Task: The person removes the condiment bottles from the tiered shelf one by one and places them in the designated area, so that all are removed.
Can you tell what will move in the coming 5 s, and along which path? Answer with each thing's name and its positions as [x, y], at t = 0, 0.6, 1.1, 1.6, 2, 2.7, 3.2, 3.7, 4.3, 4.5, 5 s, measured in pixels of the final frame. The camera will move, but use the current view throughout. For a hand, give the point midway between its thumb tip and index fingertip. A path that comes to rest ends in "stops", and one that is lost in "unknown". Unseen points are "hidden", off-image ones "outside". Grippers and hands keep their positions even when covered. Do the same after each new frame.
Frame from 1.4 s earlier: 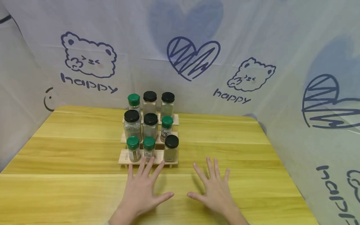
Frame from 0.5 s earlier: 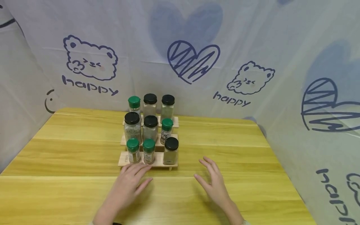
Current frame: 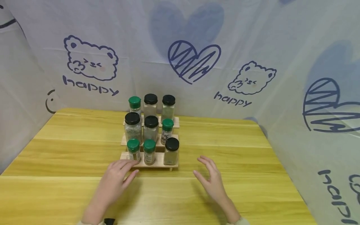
square glass spice jar with black lid: [172, 152] [172, 152] [172, 152] [172, 152] [172, 152] [171, 152] [173, 152] [185, 146] [190, 140] [189, 139] [187, 134]
left hand: [140, 164] [127, 157] stops
right hand: [194, 162] [190, 160] [188, 159] [185, 154] [178, 149] [173, 148] [175, 147] [187, 142] [192, 136] [191, 134] [189, 129]

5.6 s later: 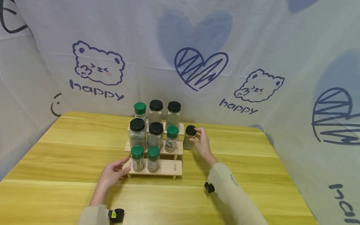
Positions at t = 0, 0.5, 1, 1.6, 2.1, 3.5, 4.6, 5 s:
right hand: [190, 133] [189, 133] [189, 133] [194, 134] [196, 140] [165, 156] [154, 157] [157, 157]

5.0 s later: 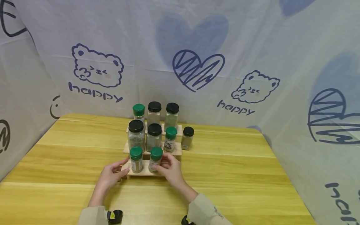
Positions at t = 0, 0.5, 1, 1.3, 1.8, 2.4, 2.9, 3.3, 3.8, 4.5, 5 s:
small spice bottle with green cap: [155, 160] [165, 158] [177, 157] [185, 155] [196, 151] [200, 145] [199, 141] stops
right hand: [156, 158] [166, 155] [176, 155] [184, 153] [194, 150] [199, 145] [198, 142] [196, 139] [196, 140] [199, 141] [199, 144]

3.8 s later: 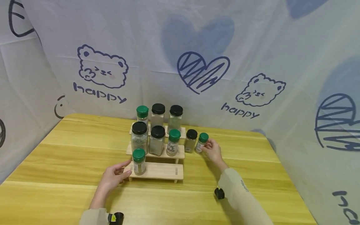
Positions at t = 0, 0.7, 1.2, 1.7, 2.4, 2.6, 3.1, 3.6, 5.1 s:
right hand: [199, 142] [202, 144] [203, 147] [202, 149] [193, 154] [190, 155] [178, 160] [163, 162] [142, 162]

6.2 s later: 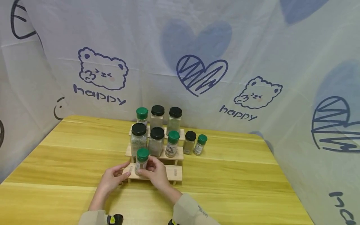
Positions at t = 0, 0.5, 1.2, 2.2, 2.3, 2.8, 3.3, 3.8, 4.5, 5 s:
small spice bottle with green cap: [142, 161] [146, 160] [157, 164] [182, 164] [185, 164] [197, 161] [204, 157] [210, 152] [210, 147] [209, 146]
right hand: [142, 162] [146, 161] [156, 164] [179, 165] [182, 165] [194, 162] [200, 159] [205, 154] [205, 148] [205, 148]

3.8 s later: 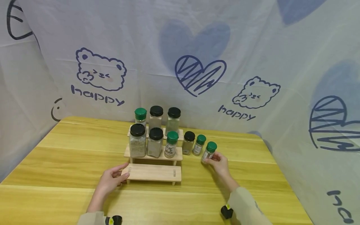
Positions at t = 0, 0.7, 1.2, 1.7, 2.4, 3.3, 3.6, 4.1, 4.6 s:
right hand: [204, 154] [204, 148] [204, 148] [204, 149] [208, 150] [207, 148] [203, 147] [191, 141] [178, 140]

